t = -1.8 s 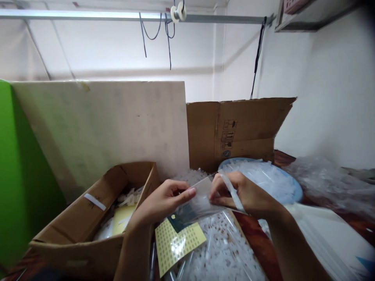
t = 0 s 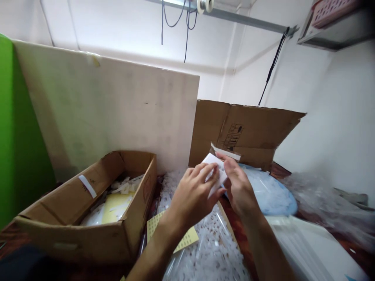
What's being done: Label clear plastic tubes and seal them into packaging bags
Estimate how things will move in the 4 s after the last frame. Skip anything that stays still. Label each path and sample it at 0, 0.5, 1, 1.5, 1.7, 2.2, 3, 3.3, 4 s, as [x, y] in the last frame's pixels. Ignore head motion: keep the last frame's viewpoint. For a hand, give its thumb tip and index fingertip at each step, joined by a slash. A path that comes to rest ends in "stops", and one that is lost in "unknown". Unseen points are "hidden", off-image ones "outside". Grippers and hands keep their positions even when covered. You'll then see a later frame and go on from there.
clear packaging bag with printed card: [214, 172] [214, 216] [218, 215] [224, 206] [227, 205] [227, 208] [227, 201] [226, 197] [226, 187]
white adhesive liner strip: [226, 152] [208, 170] [197, 168] [185, 166] [177, 165] [180, 163] [186, 168] [190, 170] [181, 151]
left hand: [222, 187]/[222, 172] [206, 175]/[210, 169] [201, 174]/[203, 177] [180, 161]/[177, 160] [170, 158]/[166, 157] [175, 154]/[169, 157] [195, 173]/[194, 166] [195, 172]/[195, 173] [184, 159]/[178, 154]
right hand: [226, 162]/[216, 154] [204, 176]/[198, 177] [204, 182]/[198, 184] [213, 171]/[202, 172] [217, 170]/[206, 170] [216, 170]/[205, 171] [219, 170]/[209, 170] [219, 171]/[209, 170] [224, 168]/[217, 167]

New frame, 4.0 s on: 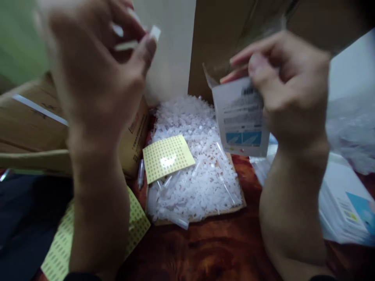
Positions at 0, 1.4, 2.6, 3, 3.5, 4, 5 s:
clear packaging bag with printed card: [241, 113] [260, 123] [201, 104] [196, 106] [221, 30] [216, 20] [227, 16]
white adhesive liner strip: [149, 33] [96, 83] hidden hidden hidden hidden hidden
left hand: [158, 55]/[149, 54] [93, 67]/[86, 75] [200, 70]/[203, 103] [195, 79]/[187, 83] [200, 63]/[203, 67] [196, 67]/[185, 74] [198, 60]/[190, 70]
right hand: [248, 72]/[230, 77] [276, 66]/[256, 71] [230, 68]/[223, 68] [229, 72]/[221, 83] [253, 67]/[253, 71] [249, 66]/[243, 77] [259, 68]/[248, 86]

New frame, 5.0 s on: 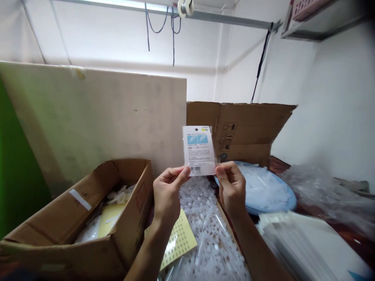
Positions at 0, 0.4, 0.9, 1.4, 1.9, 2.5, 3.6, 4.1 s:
clear packaging bag with printed card: [199, 151] [200, 151] [200, 153] [205, 154] [193, 155] [194, 156] [212, 166] [210, 167]
left hand: [189, 169]/[186, 170] [189, 169]/[187, 170] [191, 170]/[188, 173] [195, 171]/[189, 173] [201, 173]/[188, 165] [189, 169]/[189, 169] [208, 188]/[218, 176] [200, 186]/[216, 176]
right hand: [218, 168]/[218, 173] [217, 168]/[218, 174] [216, 166]/[219, 176] [221, 164]/[224, 178] [209, 172]/[212, 181] [220, 165]/[220, 175] [219, 163]/[217, 172] [213, 164]/[217, 177]

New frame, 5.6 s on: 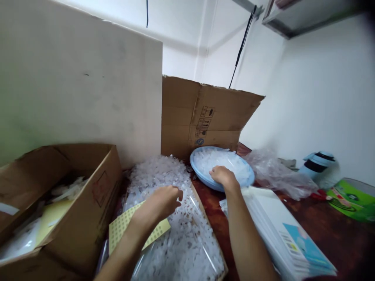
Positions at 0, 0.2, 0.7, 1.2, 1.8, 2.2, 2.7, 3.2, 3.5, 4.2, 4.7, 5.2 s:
clear plastic tube: hidden hidden [215, 159] [194, 158] [168, 162] [172, 162] [175, 161] [184, 159] [183, 160] [179, 164] [171, 160] [163, 168]
left hand: [177, 206]/[181, 207] [181, 214]/[185, 213] [184, 215]/[187, 216] [185, 214]/[184, 216] [162, 159]/[163, 160] [167, 161]/[168, 163] [173, 163]/[174, 165] [165, 191]/[172, 182] [166, 169]/[167, 169] [169, 161]/[165, 158] [163, 161]/[158, 152] [155, 156]/[143, 144]
right hand: [211, 172]/[212, 175] [211, 174]/[212, 175] [212, 162]/[214, 160] [195, 154]/[194, 156] [167, 167]/[166, 168] [169, 165]/[172, 163] [173, 162]/[180, 167] [181, 160]/[177, 159] [179, 162]/[176, 161] [176, 166]/[175, 160] [174, 161]/[176, 157] [166, 164]/[167, 171]

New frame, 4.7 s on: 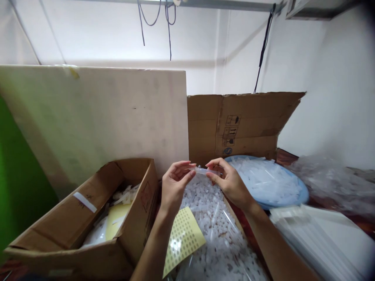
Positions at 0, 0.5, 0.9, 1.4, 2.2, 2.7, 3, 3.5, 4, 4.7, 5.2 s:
yellow sticker sheet: [182, 238] [182, 238] [182, 238] [182, 238] [182, 238] [183, 240] [180, 232] [190, 197] [203, 188] stops
clear plastic tube: [203, 171] [195, 178] [193, 178] [183, 185] [196, 186] [226, 163] [215, 175] [216, 180] [222, 178] stops
left hand: [196, 172]/[190, 164] [188, 167]/[177, 157] [173, 165]/[172, 162] [154, 162]/[158, 159] [172, 173]/[181, 164] [193, 222]/[187, 212] [188, 205]/[189, 202] [192, 174]/[192, 173] [202, 177]/[204, 175] [200, 176]/[203, 176] [197, 177]/[201, 177]
right hand: [205, 172]/[207, 167] [198, 174]/[199, 181] [200, 171]/[200, 177] [187, 185]/[189, 199] [197, 181]/[199, 189] [225, 157]/[227, 159] [208, 171]/[208, 172] [197, 184]/[198, 188] [204, 179]/[202, 183] [203, 178]/[206, 184] [201, 179]/[201, 185]

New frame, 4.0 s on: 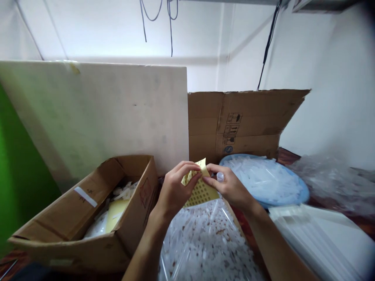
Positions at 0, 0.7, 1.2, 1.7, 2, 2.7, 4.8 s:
yellow sticker sheet: [200, 186] [201, 186] [199, 186] [197, 186] [191, 177] [194, 177] [178, 212]
clear plastic tube: [220, 176] [218, 177] [217, 177] [217, 178] [214, 179] [213, 181] [310, 148]
left hand: [200, 174]/[203, 172] [199, 174]/[201, 173] [195, 174]/[199, 174] [195, 173]/[197, 176] [206, 177]/[205, 182] [208, 179]/[209, 184] [269, 190]/[264, 196]
right hand: [202, 177]/[201, 180] [202, 175]/[204, 182] [199, 177]/[199, 182] [199, 177]/[197, 180] [201, 178]/[200, 181] [202, 177]/[205, 184] [293, 148]/[292, 133]

